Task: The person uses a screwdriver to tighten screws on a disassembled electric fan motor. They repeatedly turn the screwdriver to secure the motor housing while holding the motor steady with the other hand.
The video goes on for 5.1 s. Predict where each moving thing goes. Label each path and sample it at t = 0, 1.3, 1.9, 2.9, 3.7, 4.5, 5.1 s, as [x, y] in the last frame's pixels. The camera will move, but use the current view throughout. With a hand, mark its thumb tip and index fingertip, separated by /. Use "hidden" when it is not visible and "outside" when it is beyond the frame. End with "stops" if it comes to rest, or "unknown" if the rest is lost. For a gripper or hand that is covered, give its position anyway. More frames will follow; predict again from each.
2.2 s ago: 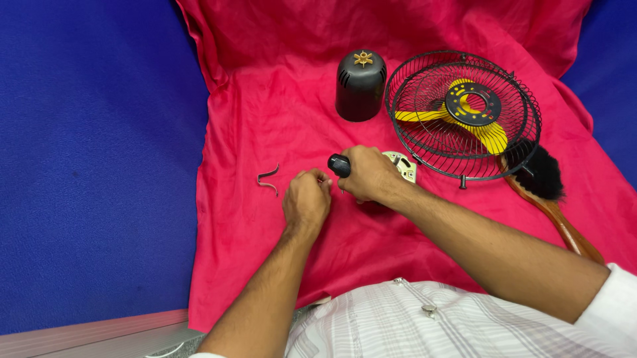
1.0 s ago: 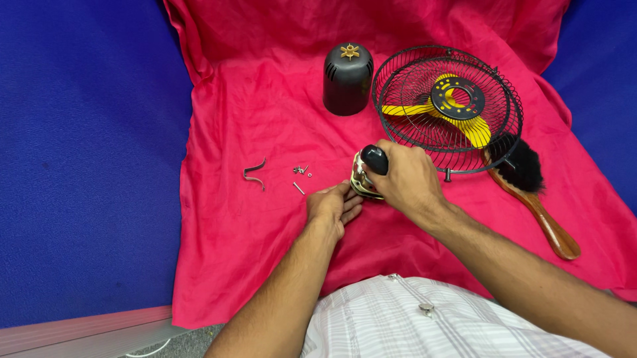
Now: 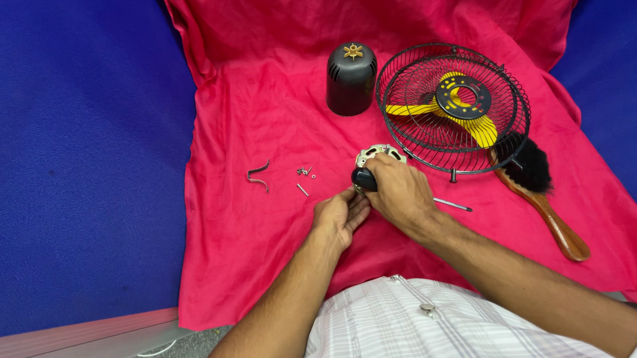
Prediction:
black-handled screwdriver: [366, 180] [364, 185] [358, 185] [359, 191] [353, 193] [356, 190] [364, 177]
metal fan motor: [380, 169] [379, 170] [382, 168] [382, 167] [387, 162] stops
right hand: [367, 187]/[368, 169] [371, 196]/[368, 175] [365, 189]/[368, 175] [375, 198]/[370, 182] [367, 187]/[367, 180] [368, 185]/[368, 176] [361, 183]/[364, 164]

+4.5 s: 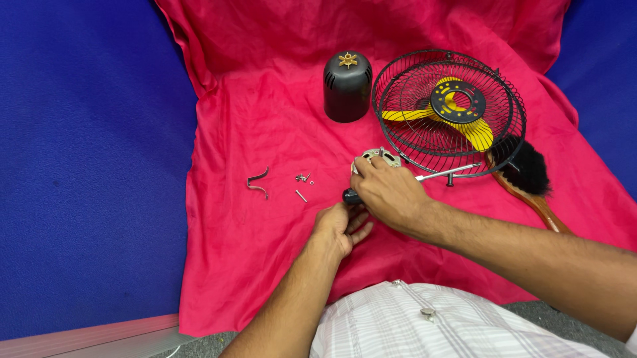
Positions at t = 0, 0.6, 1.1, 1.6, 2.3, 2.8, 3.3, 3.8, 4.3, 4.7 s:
black-handled screwdriver: [353, 197] [361, 184] [410, 130] [407, 110] [393, 119] [386, 126] [378, 129] [379, 127] [365, 132] [363, 136]
right hand: [365, 192]/[365, 183] [359, 190]/[360, 172] [398, 106]/[397, 98] [399, 88]/[406, 73] [383, 102]/[391, 87] [368, 124]/[382, 89] [380, 114]/[375, 65] [378, 113]/[367, 73] [351, 136]/[356, 92] [363, 122]/[363, 91]

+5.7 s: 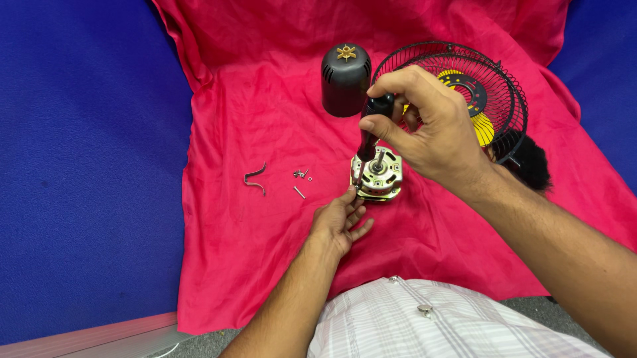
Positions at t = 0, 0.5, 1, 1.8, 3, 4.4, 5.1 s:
black-handled screwdriver: [371, 133] [367, 135] [362, 133] [370, 134] [359, 140] [353, 148] [352, 145]
left hand: [353, 188]/[359, 193] [352, 188]/[358, 193] [352, 187]/[358, 192] [352, 187]/[359, 192] [350, 187]/[357, 191] [345, 189]/[357, 187] [356, 195]/[338, 170]
right hand: [362, 122]/[374, 93] [368, 123]/[374, 90] [379, 119]/[365, 93] [372, 120]/[375, 94] [370, 131]/[357, 102] [346, 141]/[349, 107] [346, 136]/[352, 102]

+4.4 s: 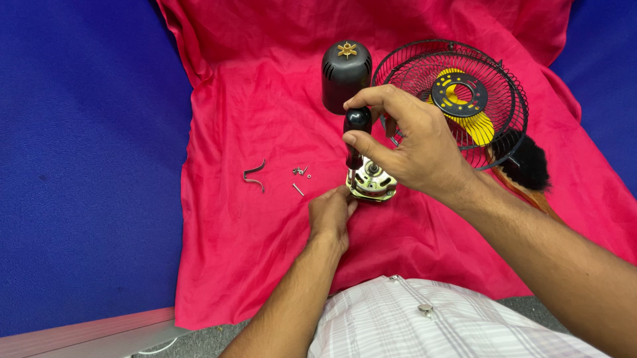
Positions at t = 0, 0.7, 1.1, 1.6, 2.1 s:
left hand: [345, 186]/[357, 185] [356, 193]/[338, 167] [360, 181]/[354, 178] [357, 181]/[356, 176] [354, 180]/[360, 173]

